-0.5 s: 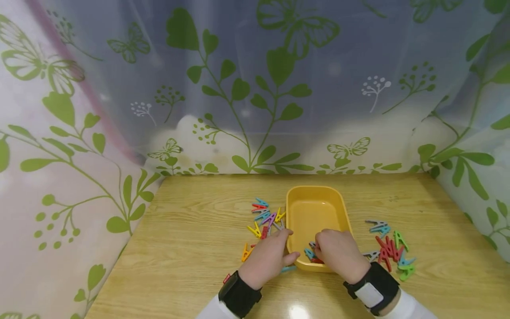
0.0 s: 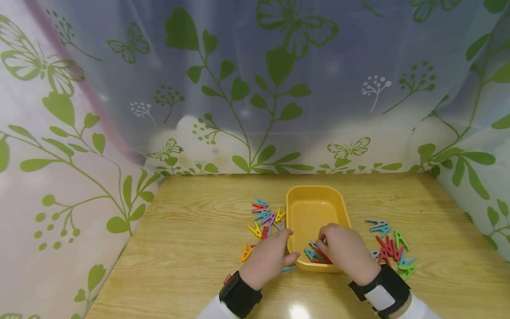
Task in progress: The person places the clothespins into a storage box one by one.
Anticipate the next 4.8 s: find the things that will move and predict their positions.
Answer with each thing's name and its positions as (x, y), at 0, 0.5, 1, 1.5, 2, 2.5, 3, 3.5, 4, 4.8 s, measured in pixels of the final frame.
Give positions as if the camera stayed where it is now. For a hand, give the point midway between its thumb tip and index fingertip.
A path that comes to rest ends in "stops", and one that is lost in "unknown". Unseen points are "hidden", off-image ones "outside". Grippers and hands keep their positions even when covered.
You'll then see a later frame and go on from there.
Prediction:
gray clothespin: (375, 254) (375, 254) (375, 254) (365, 255) (364, 254) (366, 249) (367, 232) (347, 235) (332, 247) (329, 253)
right hand: (316, 240) (341, 223) (364, 232) (352, 248) (351, 251) (357, 242) (360, 222) (340, 227) (323, 242) (320, 248)

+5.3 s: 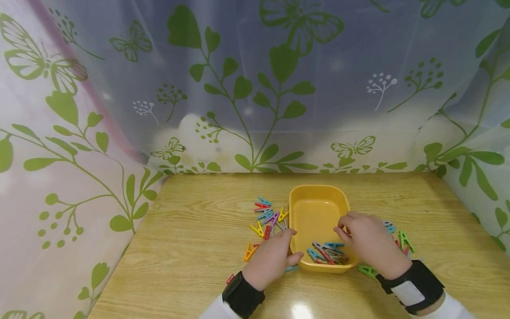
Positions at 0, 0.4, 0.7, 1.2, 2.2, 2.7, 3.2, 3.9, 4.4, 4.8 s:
gray clothespin: (376, 222) (374, 221) (373, 220) (372, 220) (372, 218) (373, 213) (375, 207) (337, 229) (325, 240) (329, 243)
right hand: (334, 228) (355, 211) (365, 215) (363, 218) (367, 217) (370, 212) (371, 201) (332, 223) (320, 236) (326, 235)

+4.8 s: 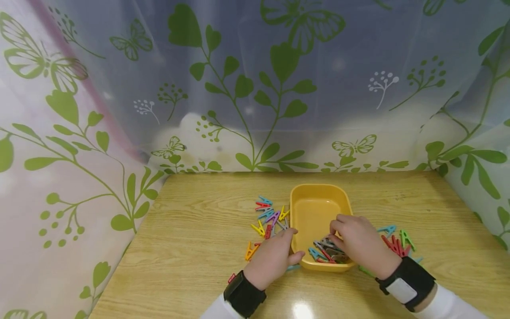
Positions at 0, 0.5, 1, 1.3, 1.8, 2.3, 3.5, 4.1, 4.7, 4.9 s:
light blue clothespin: (387, 229) (387, 229) (387, 229) (387, 229) (387, 229) (387, 229) (380, 229) (377, 225) (359, 211) (348, 219)
right hand: (327, 234) (334, 239) (333, 245) (332, 244) (344, 220) (372, 213) (372, 228) (372, 216) (355, 206) (344, 212)

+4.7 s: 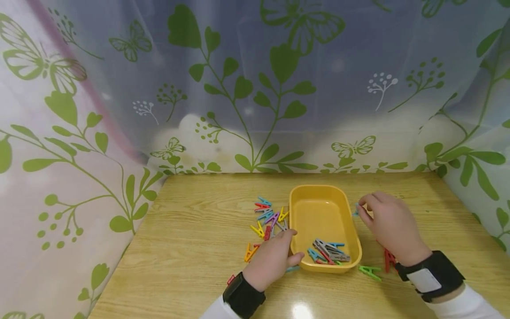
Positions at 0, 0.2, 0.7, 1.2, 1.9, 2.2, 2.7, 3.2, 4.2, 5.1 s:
light blue clothespin: (359, 213) (348, 221) (337, 232) (334, 235) stops
right hand: (354, 207) (343, 213) (331, 226) (330, 229) (328, 231) (329, 231) (341, 219) (366, 217) (375, 236) (371, 237)

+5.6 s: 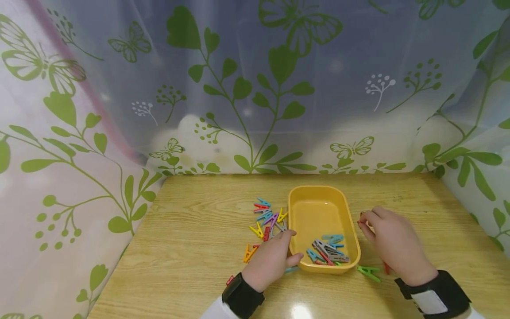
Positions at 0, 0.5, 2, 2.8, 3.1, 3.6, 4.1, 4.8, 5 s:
red clothespin: (363, 223) (322, 237) (308, 257) stops
right hand: (355, 223) (316, 240) (310, 255) (334, 227) (366, 214) (398, 226) (403, 235) (404, 238) (404, 232)

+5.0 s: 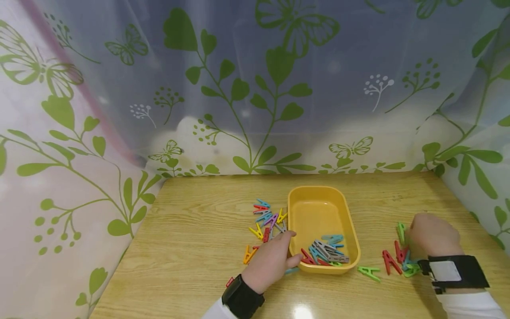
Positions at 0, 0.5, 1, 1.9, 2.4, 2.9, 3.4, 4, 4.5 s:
green clothespin: (402, 233) (381, 210) (338, 224) (322, 253) stops
right hand: (404, 231) (381, 212) (340, 226) (326, 250) (324, 251) (327, 238) (373, 220) (389, 238) (389, 238)

